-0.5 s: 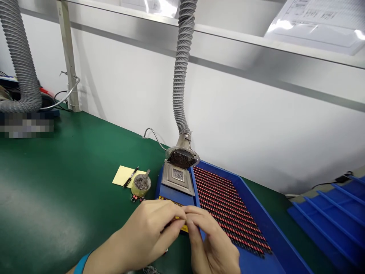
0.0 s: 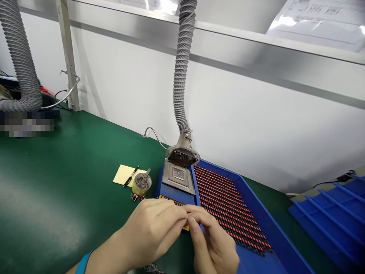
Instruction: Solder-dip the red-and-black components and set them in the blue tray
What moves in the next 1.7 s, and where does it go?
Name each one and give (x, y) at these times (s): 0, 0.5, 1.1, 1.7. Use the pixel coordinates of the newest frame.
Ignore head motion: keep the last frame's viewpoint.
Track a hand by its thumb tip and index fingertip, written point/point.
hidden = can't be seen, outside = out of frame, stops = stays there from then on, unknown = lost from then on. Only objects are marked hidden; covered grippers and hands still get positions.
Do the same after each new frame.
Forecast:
red-and-black component: hidden (166, 221) (175, 204) (159, 207)
left hand: (183, 216)/(186, 227) (183, 219)/(185, 231) (187, 217)/(188, 185) (150, 168)/(150, 174)
right hand: (190, 217)/(182, 222) (189, 220)/(187, 224) (182, 208)/(178, 193) (163, 206)/(164, 203)

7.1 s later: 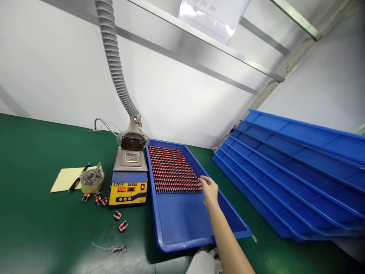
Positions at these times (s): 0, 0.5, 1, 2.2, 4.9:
red-and-black component: (123, 226) (123, 226) hidden hidden (119, 219)
right hand: (199, 172)/(197, 172) (162, 169)/(139, 196) (132, 175)/(118, 212) (148, 176)/(128, 204) (111, 235)/(102, 225)

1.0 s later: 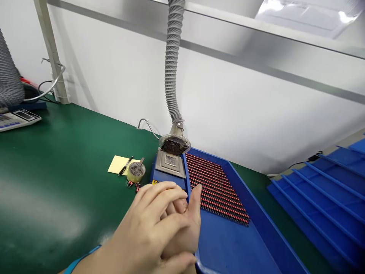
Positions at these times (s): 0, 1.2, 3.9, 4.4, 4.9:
red-and-black component: hidden hidden (158, 215) (171, 186) (165, 176)
left hand: (185, 235)/(191, 225) (190, 231)/(186, 233) (162, 218)/(161, 215) (169, 187)/(183, 182) (169, 173)/(173, 165)
right hand: (200, 183)/(178, 211) (211, 188)/(184, 208) (182, 232)/(169, 218) (180, 182)/(177, 181) (170, 177)/(171, 171)

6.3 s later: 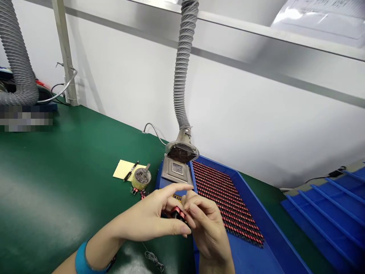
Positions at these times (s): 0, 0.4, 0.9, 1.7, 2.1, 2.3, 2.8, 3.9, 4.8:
red-and-black component: (179, 213) (175, 207) (173, 205) (164, 201) (164, 202) (163, 200) hidden hidden hidden
left hand: (191, 236)/(195, 188) (190, 225)/(192, 185) (182, 214)/(199, 195) (182, 201)/(183, 210) (184, 201)/(183, 211) (183, 199)/(182, 208) (184, 209)/(186, 219) (184, 211)/(188, 222) (184, 210)/(188, 219)
right hand: (191, 204)/(187, 215) (195, 203)/(188, 202) (193, 202)/(188, 213) (185, 202)/(183, 208) (184, 203)/(183, 207) (183, 206)/(182, 213) (191, 206)/(184, 217) (203, 208)/(194, 227) (189, 210)/(184, 212)

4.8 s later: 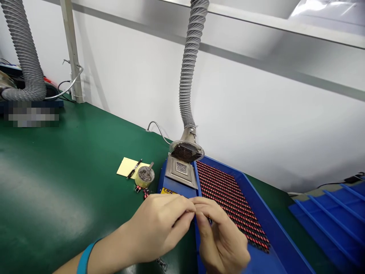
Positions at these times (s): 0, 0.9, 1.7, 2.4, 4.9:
red-and-black component: hidden (173, 213) (178, 191) (169, 204) (206, 160)
left hand: (190, 211)/(194, 221) (190, 207)/(192, 219) (188, 201)/(189, 177) (168, 170)/(167, 179) unknown
right hand: (195, 211)/(190, 213) (204, 207)/(199, 217) (191, 199)/(188, 192) (173, 201)/(173, 198) (208, 157)/(209, 157)

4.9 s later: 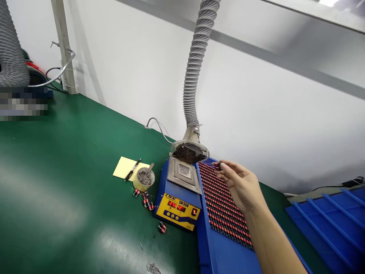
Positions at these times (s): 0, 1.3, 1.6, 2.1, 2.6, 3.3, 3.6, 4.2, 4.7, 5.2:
red-and-black component: (217, 166) (221, 235) (288, 265) (279, 257) hidden hidden hidden hidden hidden hidden
red-and-black component: (137, 193) (137, 193) (137, 193) (137, 193) (137, 193) (157, 199) (173, 205) (205, 239) (205, 220) (204, 256)
right hand: (221, 163)/(219, 162) (223, 226)/(221, 224) (286, 258)/(288, 256) (274, 250)/(278, 249) (250, 226)/(246, 225) outside/(196, 272) (215, 234)/(198, 224) (212, 241)/(208, 229) (224, 230)/(219, 219) (259, 235)/(251, 253)

